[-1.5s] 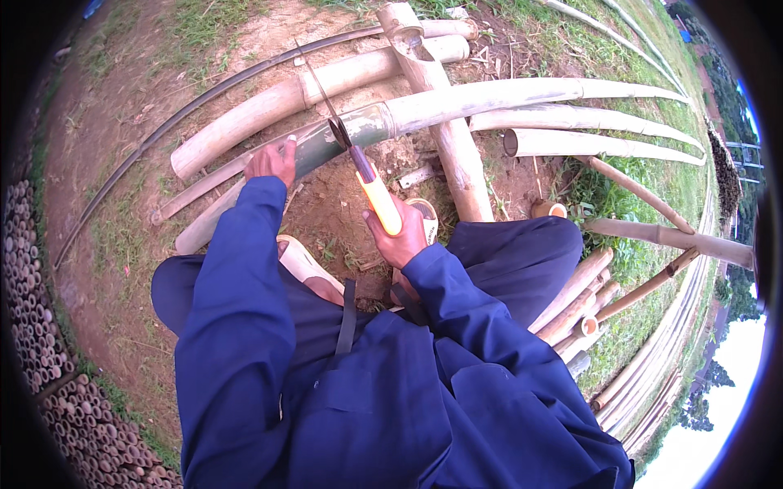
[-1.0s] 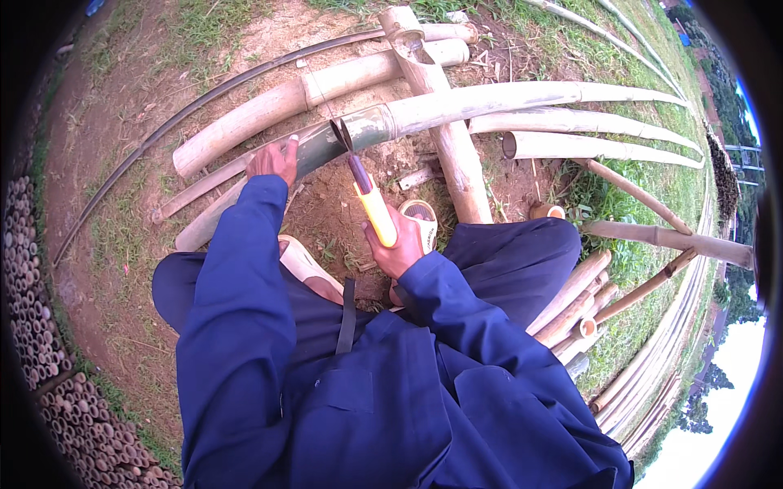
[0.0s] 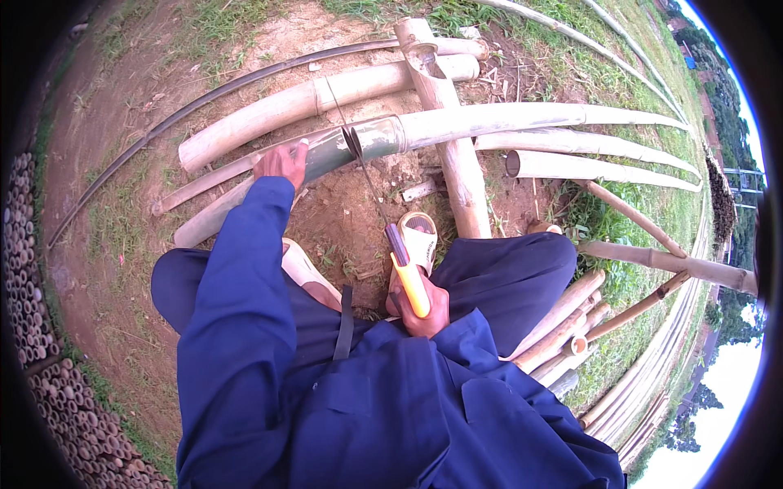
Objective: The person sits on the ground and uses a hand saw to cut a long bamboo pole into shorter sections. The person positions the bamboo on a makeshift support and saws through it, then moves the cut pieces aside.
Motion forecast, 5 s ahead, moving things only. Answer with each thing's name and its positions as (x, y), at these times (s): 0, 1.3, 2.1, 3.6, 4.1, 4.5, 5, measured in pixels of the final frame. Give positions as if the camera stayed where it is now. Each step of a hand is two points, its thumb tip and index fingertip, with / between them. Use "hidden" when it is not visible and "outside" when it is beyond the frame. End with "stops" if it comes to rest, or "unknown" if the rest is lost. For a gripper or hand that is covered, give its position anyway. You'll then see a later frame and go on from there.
blue hand saw with orange handle: (379, 208) (350, 179) stops
short green-grey bamboo section: (251, 191) (275, 87) (440, 43) (532, 418) (532, 404) (572, 392) (572, 392)
left hand: (302, 142)/(290, 150) (243, 62)/(255, 78) outside/(396, 24) (300, 118)/(299, 122) (297, 137)/(294, 140) (318, 130)/(318, 123) (431, 130)/(424, 120)
right hand: (398, 290)/(399, 273) (295, 216)/(322, 162) (357, 95)/(394, 74) (545, 405)/(549, 422) (538, 390)/(556, 409) (554, 337)/(575, 332) (494, 251)/(560, 225)

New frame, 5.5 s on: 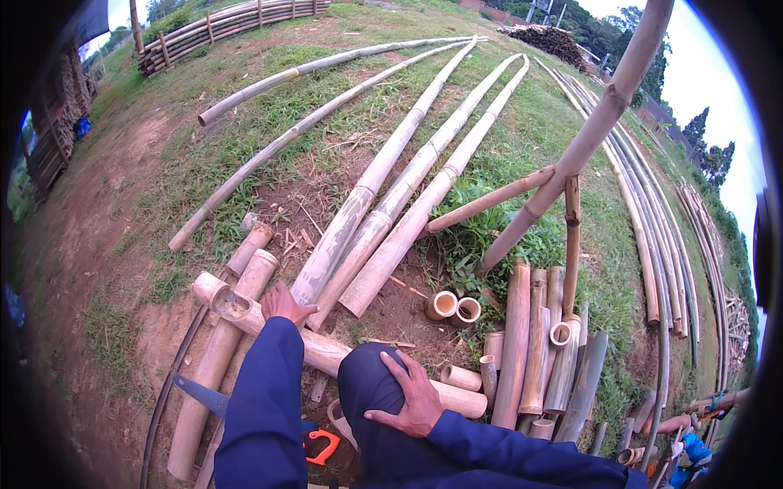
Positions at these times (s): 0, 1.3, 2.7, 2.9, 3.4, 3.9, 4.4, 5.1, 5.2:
long pale bamboo pole: (365, 196) (273, 306) (319, 251) (318, 253) (259, 315) (244, 357) (223, 412) (253, 399) (256, 400)
left hand: (316, 310)/(281, 289) outside/(184, 472) (300, 313)/(276, 294) (299, 318)/(277, 299) (226, 428)/(200, 401) outside/(181, 469) (221, 482)/(178, 446) (243, 467)/(207, 440) (246, 468)/(208, 440)
right hand: (369, 414)/(386, 354) (353, 425)/(357, 362) (355, 417)/(373, 354) (344, 420)/(357, 356) (351, 420)/(360, 357) (366, 404)/(385, 343) (362, 391)/(380, 331) stops

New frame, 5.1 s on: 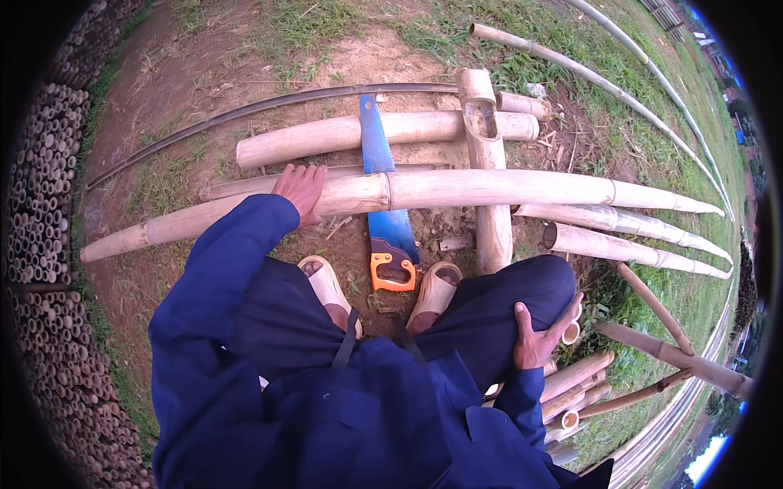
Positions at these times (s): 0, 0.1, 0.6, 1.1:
left hand: (318, 219)/(321, 167) (321, 224)/(322, 167) (338, 213)/(328, 161) (362, 206)/(358, 163)
right hand: (522, 305)/(581, 293) (520, 305)/(580, 294) (519, 307)/(581, 295) (468, 125)/(471, 104)

